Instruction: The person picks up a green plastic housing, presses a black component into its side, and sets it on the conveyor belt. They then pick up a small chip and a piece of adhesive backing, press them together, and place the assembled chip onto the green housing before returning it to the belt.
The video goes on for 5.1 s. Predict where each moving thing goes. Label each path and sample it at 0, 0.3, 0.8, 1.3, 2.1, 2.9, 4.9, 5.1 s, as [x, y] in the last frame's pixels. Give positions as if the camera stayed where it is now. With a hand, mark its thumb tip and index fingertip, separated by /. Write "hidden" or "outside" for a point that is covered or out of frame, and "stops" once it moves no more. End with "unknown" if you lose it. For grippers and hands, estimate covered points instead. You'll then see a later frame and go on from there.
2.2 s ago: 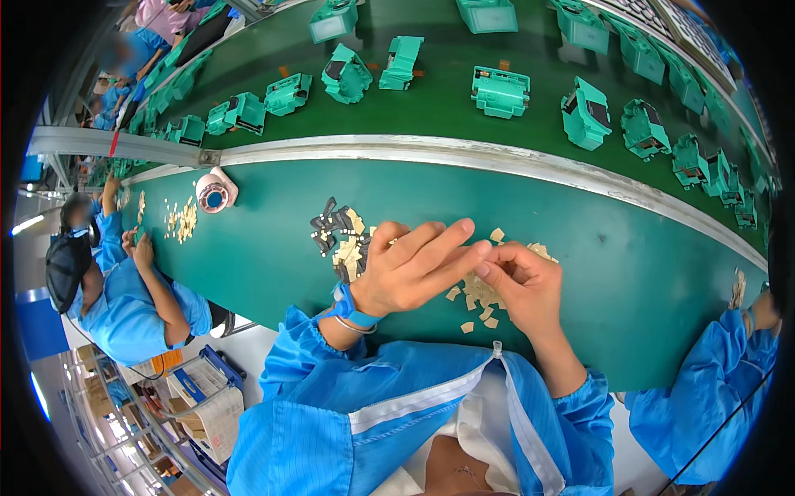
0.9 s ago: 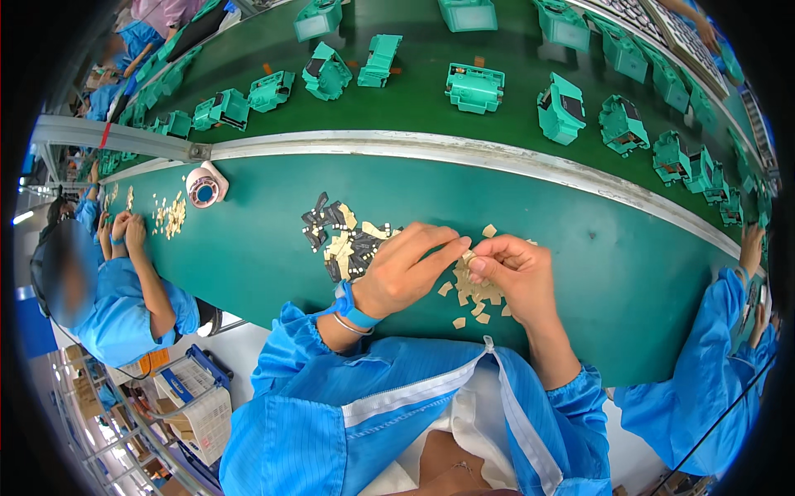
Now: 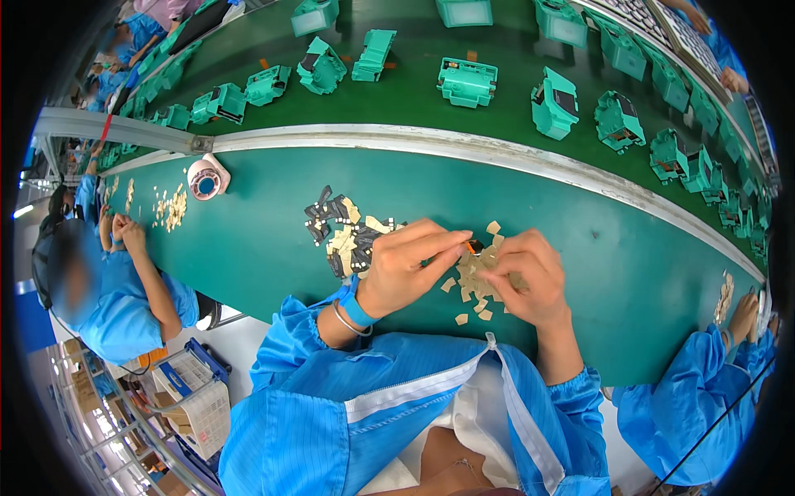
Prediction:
green plastic housing: [619, 120] [619, 120] [619, 120] [619, 120] [619, 121] [482, 224] [534, 237] [535, 238]
small black adhesive component: [475, 247] [485, 253] [487, 258] [491, 267] [668, 104] [548, 260] [526, 267] [526, 267]
left hand: [455, 245]/[465, 232] [467, 261]/[475, 248] [478, 261]/[481, 264] [478, 262]/[481, 263] [490, 274]/[513, 238] [497, 273]/[493, 229] [496, 262]/[511, 246] [494, 260]/[510, 248]
right hand: [484, 270]/[494, 266] [490, 267]/[487, 257] [495, 273]/[494, 262] [505, 270]/[504, 264] [610, 126]/[669, 113] [543, 261]/[556, 251] [543, 260]/[542, 255] [540, 261]/[544, 255]

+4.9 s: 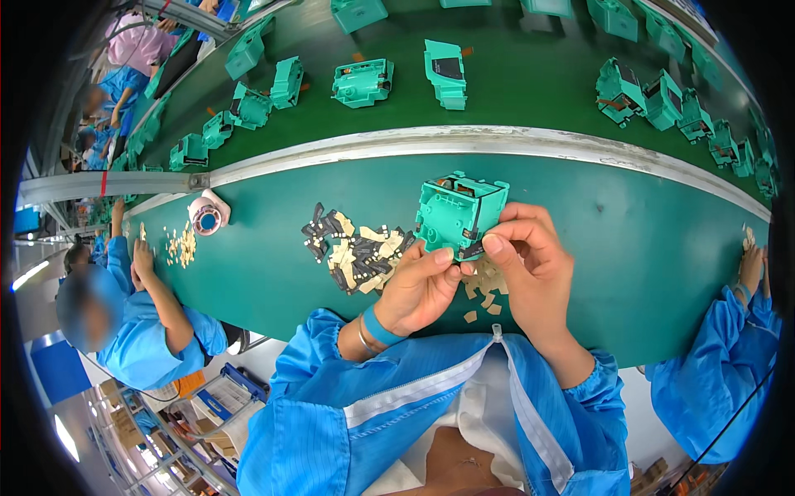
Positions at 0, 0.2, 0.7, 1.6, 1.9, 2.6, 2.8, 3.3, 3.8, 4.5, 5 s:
green plastic housing: [461, 217] [463, 218] [471, 218] [469, 223] [479, 224] [469, 157] [482, 79] [409, 67] stops
small black adhesive component: hidden hidden hidden hidden hidden hidden hidden [414, 242] [416, 208] [389, 197] [471, 245]
left hand: [443, 249]/[459, 231] [442, 248]/[460, 232] [447, 248]/[465, 233] [441, 252]/[467, 231] [447, 255]/[472, 244] [463, 264]/[460, 232] [380, 234]/[375, 221] [404, 246]/[410, 235] [422, 220]/[422, 193] [384, 213]/[384, 170] [447, 250]/[465, 225]
right hand: [488, 240]/[489, 234] [485, 241]/[492, 234] [489, 241]/[497, 233] [513, 225]/[523, 206] [481, 246]/[488, 249] [511, 152]/[518, 128] [508, 75]/[523, 69] [485, 212]/[471, 204] [463, 248]/[457, 220] [482, 230]/[477, 211] [481, 246]/[473, 245]

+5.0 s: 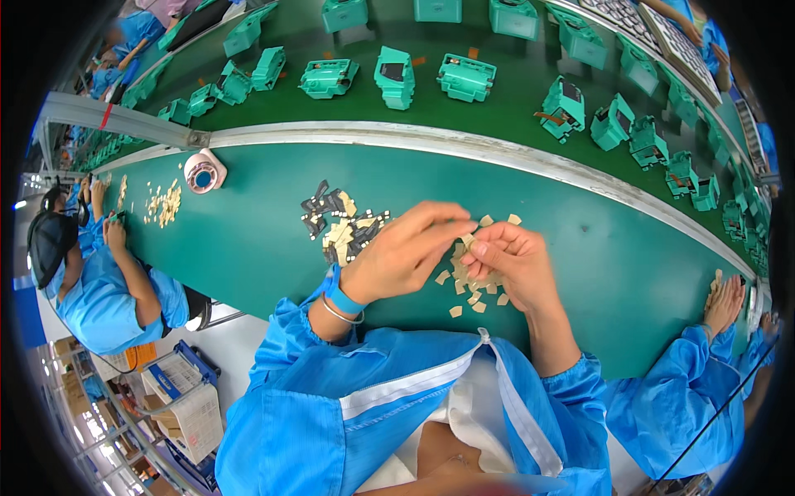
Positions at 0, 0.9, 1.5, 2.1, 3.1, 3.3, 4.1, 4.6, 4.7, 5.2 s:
green plastic housing: [647, 143] [647, 143] [647, 143] [647, 143] [647, 143] [647, 143] [626, 175] [496, 228] [488, 225] [483, 219]
small black adhesive component: [470, 241] [487, 254] [490, 253] [502, 253] [515, 270] [622, 237] [661, 129] [620, 208] [592, 231] [538, 251]
left hand: [447, 242]/[470, 220] [470, 255]/[471, 248] [473, 252]/[478, 245] [481, 253]/[489, 242] [484, 260]/[483, 269] [478, 268]/[476, 266] [492, 288]/[516, 255] [499, 272]/[508, 241] [496, 270]/[503, 235] [499, 268]/[492, 228]
right hand: [477, 243]/[469, 242] [499, 250]/[502, 245] [494, 255]/[501, 256] [502, 266]/[515, 260] [522, 269]/[525, 267] [631, 246]/[640, 245] [641, 168]/[663, 144] [611, 221]/[624, 208] [594, 236]/[600, 232] [527, 255]/[541, 246]

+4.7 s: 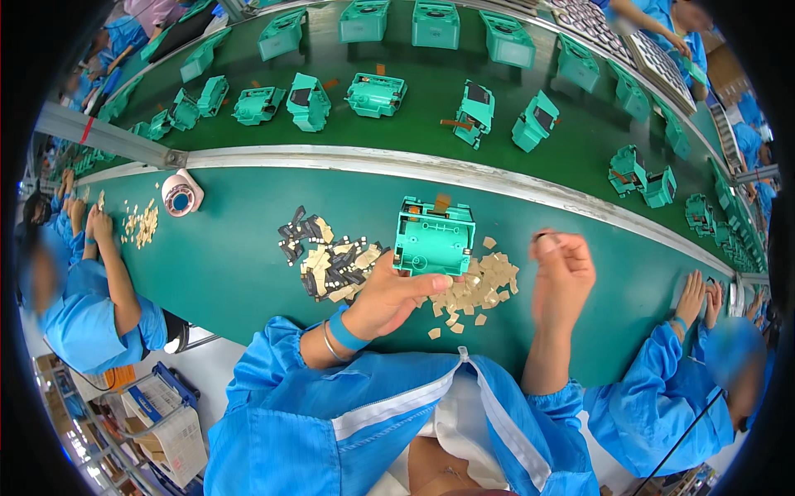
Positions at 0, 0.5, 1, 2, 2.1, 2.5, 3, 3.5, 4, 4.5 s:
green plastic housing: [434, 237] [430, 230] [432, 234] [445, 239] [448, 239] [452, 241] [453, 241] [451, 241] [453, 241] [497, 207]
small black adhesive component: [542, 236] [487, 259] [484, 258] [467, 269] [461, 270] [456, 271] [454, 270] [444, 273] [449, 273] hidden
left hand: [445, 280]/[452, 245] [449, 277]/[442, 240] [451, 281]/[444, 243] [434, 276]/[441, 242] [432, 277]/[443, 248] [422, 273]/[445, 252] [419, 274]/[444, 252] [416, 278]/[446, 251] [420, 276]/[448, 252] [458, 301]/[434, 220]
right hand: [543, 240]/[550, 235] [476, 263]/[489, 254] [474, 264]/[487, 255] [480, 263]/[478, 257] [477, 263]/[476, 259] [472, 264]/[477, 260] [469, 267]/[480, 262] [474, 261]/[499, 239] [469, 259]/[465, 265] [516, 215]/[523, 200]

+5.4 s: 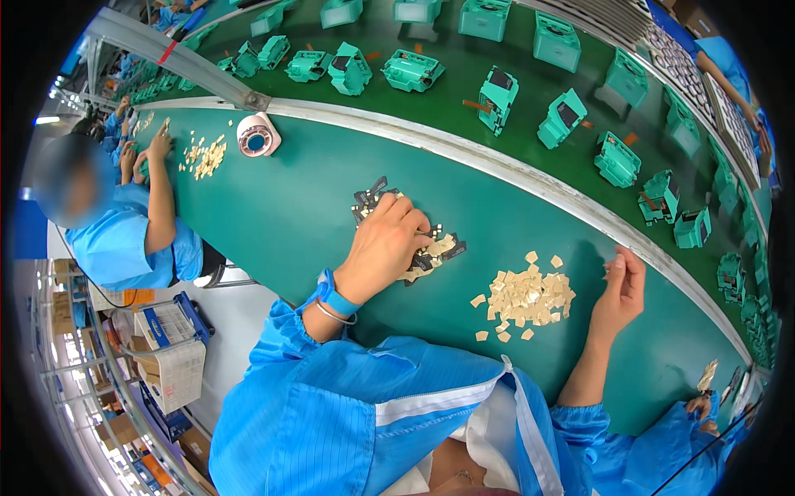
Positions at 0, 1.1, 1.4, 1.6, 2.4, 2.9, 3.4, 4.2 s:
small black adhesive component: hidden hidden hidden hidden [395, 206] [421, 225] [504, 268] [563, 290]
left hand: [422, 238]/[422, 230] [409, 215]/[407, 213] [398, 218]/[394, 216] [401, 212]/[396, 209] [390, 208]/[389, 210] [411, 212]/[417, 211] [454, 258]/[463, 243] [543, 297]/[561, 284]
right hand: [621, 259]/[619, 248] [691, 276]/[703, 268] [696, 314]/[709, 270] [664, 278]/[681, 238] [551, 284]/[556, 263] [427, 241]/[428, 240] [510, 281]/[499, 283] [563, 290]/[569, 284]

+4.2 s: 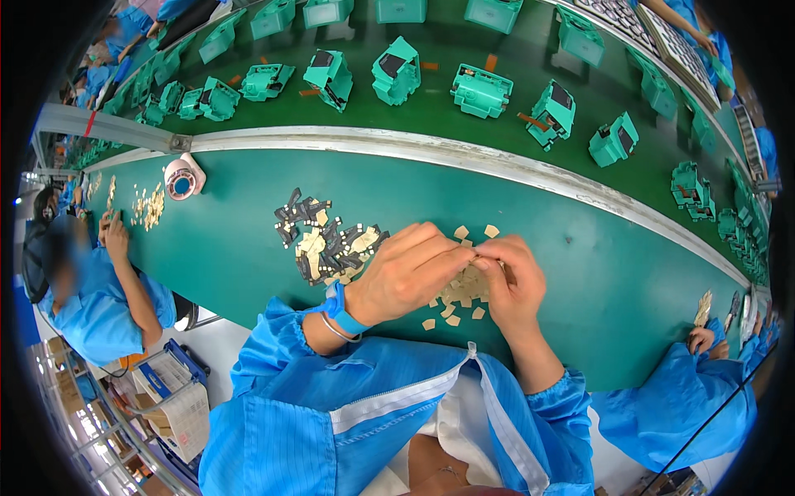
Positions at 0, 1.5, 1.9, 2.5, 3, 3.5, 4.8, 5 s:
green plastic housing: [612, 139] [612, 139] [612, 139] [612, 139] [612, 139] [623, 146] [511, 271] [516, 252]
small black adhesive component: [476, 253] [489, 254] [497, 264] [493, 281] [650, 205] [666, 128] [557, 191] [577, 188]
left hand: [456, 266]/[467, 247] [470, 258]/[477, 245] [485, 273]/[490, 264] [487, 272]/[488, 274] [485, 276]/[486, 271] [485, 286]/[502, 253] [484, 247]/[503, 242] [509, 295]/[491, 206]
right hand: [479, 254]/[482, 245] [488, 278]/[500, 278] [502, 273]/[501, 267] [505, 283]/[504, 275] [622, 220]/[650, 210] [604, 158]/[654, 133] [517, 277]/[562, 200] [547, 255]/[571, 199]

